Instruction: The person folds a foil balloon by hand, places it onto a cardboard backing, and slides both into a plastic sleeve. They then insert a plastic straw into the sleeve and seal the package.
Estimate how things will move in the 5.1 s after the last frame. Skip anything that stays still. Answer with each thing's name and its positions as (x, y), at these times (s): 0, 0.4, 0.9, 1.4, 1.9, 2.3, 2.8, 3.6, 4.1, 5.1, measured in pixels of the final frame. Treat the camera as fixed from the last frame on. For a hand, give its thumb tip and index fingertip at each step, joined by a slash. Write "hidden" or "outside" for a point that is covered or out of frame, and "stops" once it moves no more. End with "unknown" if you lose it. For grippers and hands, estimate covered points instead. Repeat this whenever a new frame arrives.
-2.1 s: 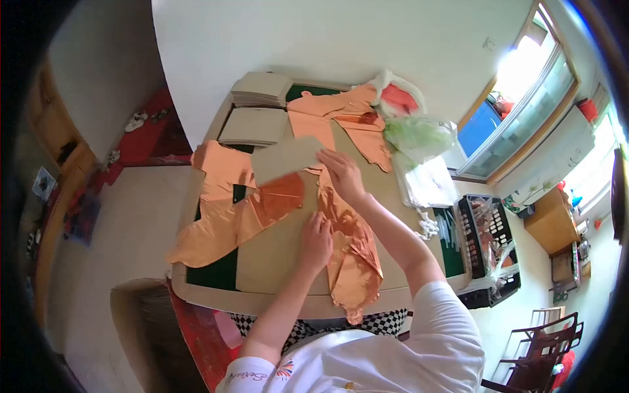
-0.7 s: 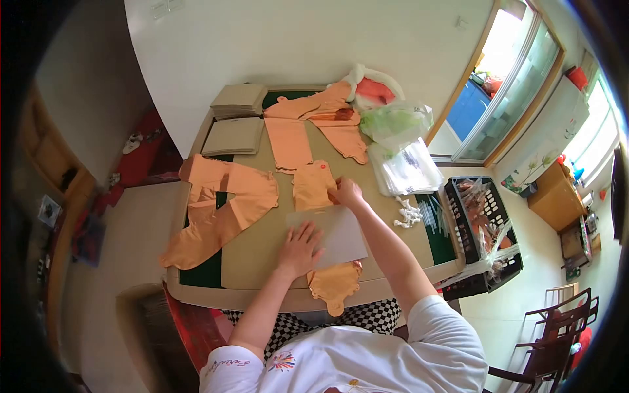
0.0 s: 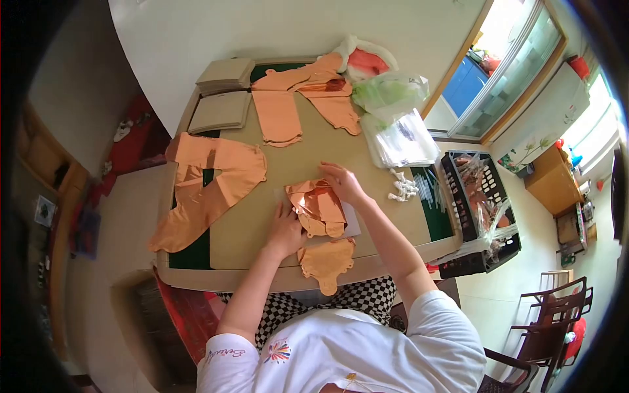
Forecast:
rose-gold foil balloon: (319, 218) (319, 226) (317, 226) (320, 228) (318, 228) (317, 229) (320, 229) (322, 228) (319, 204) (318, 194)
cardboard backing sheet: (319, 212) (319, 212) (319, 212) (319, 212) (319, 212) (319, 212) (319, 212) (319, 213) (336, 203) (330, 243)
left hand: (308, 230)/(308, 208) (310, 233)/(307, 209) (290, 218)/(282, 196) (287, 216)/(279, 195) (288, 215)/(280, 195) (298, 198)/(290, 179) (305, 214)/(295, 193) (306, 216)/(296, 194) (306, 196)/(295, 177) (339, 240)/(344, 221)
right hand: (329, 175)/(322, 168) (323, 207)/(317, 195) (331, 224)/(324, 211) (331, 216)/(325, 206) (321, 212)/(317, 197) (323, 214)/(317, 200) (300, 204)/(297, 188) (343, 185)/(348, 179) (363, 183)/(367, 177) (350, 217)/(348, 201)

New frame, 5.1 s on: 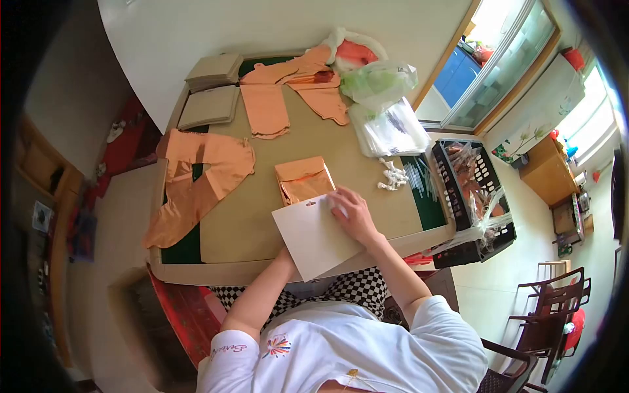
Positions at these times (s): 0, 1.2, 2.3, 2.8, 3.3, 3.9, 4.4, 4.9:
left hand: (328, 230)/(332, 211) (291, 168)/(286, 160) (267, 174)/(268, 167) (272, 165)/(272, 166) (299, 184)/(292, 167) (302, 188)/(289, 166) (291, 165)/(280, 157) (297, 191)/(294, 191)
right hand: (338, 206)/(335, 191) (326, 227)/(323, 209) (307, 183)/(304, 167) (305, 182)/(303, 167) (305, 183)/(303, 167) (316, 170)/(318, 155) (320, 225)/(314, 206) (321, 224)/(315, 205)

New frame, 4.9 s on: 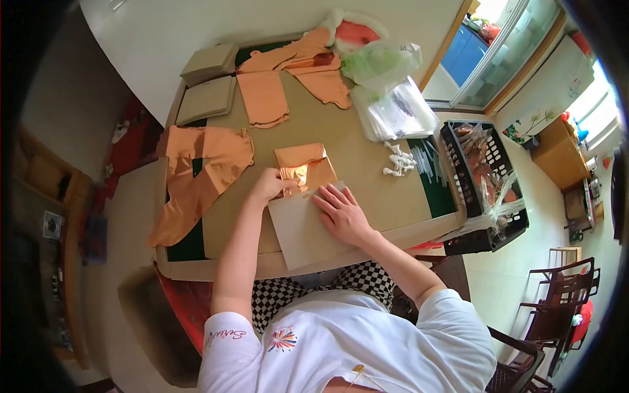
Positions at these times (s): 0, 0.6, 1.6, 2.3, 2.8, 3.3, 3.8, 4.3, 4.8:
rose-gold foil balloon: (305, 169) (300, 158) (301, 162) (314, 206) (311, 211) (313, 212) (312, 199) stops
cardboard backing sheet: (313, 226) (313, 226) (313, 226) (313, 226) (313, 226) (313, 226) (306, 209) stops
left hand: (298, 182)/(295, 181) (287, 174)/(287, 173) (285, 178)/(284, 176) (288, 207)/(293, 202) (274, 202)/(277, 188) (316, 216)/(305, 191) (310, 207)/(299, 183) (307, 200)/(289, 176) (303, 195)/(287, 174)
right hand: (324, 214)/(317, 195) (318, 207)/(315, 188) (320, 211)/(317, 194) (346, 195)/(339, 181) (323, 201)/(317, 181) (324, 200)/(317, 181) (336, 170)/(338, 167) (314, 194)/(314, 172) (316, 192)/(314, 173)

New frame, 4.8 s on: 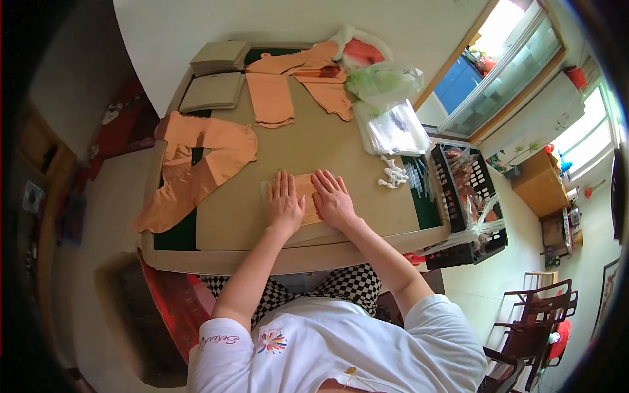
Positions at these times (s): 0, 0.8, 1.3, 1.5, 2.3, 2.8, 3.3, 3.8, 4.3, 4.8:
cardboard backing sheet: (304, 209) (307, 207) (307, 207) (304, 210) (304, 210) (306, 207) (382, 184) (365, 144) (312, 193) (311, 204)
left hand: (302, 197)/(289, 174) (297, 200)/(282, 176) (297, 202)/(281, 176) (297, 201)/(280, 177) (293, 205)/(274, 179) stops
right hand: (316, 195)/(315, 176) (340, 177)/(338, 172) (332, 171)/(332, 167) (304, 182)/(301, 168) (291, 190)/(288, 175) (329, 172)/(330, 167) (402, 142)/(401, 141) (403, 133)/(404, 130) (339, 158)/(336, 151) (329, 176)/(327, 167)

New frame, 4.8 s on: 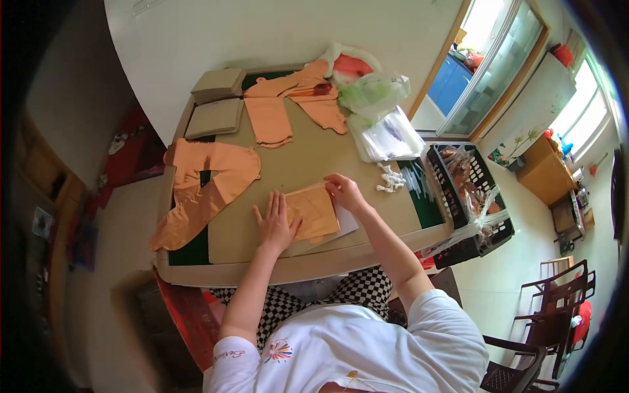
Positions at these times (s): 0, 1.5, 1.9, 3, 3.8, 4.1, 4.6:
right hand: (329, 187)/(326, 179) (336, 189)/(336, 181) (326, 205)/(320, 190) (316, 209)/(316, 191) (347, 217)/(348, 217) (340, 218)/(343, 223) (346, 197)/(347, 193)

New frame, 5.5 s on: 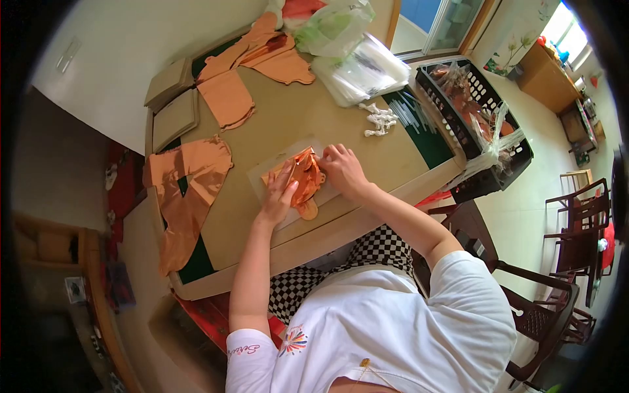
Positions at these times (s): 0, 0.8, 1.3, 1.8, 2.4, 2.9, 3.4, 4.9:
right hand: (325, 167)/(318, 162) (312, 161)/(322, 156) (312, 170)/(311, 164) (318, 169)/(312, 161) (329, 178)/(316, 169) (333, 187)/(320, 177) (348, 181)/(332, 176) (313, 155)/(320, 149)

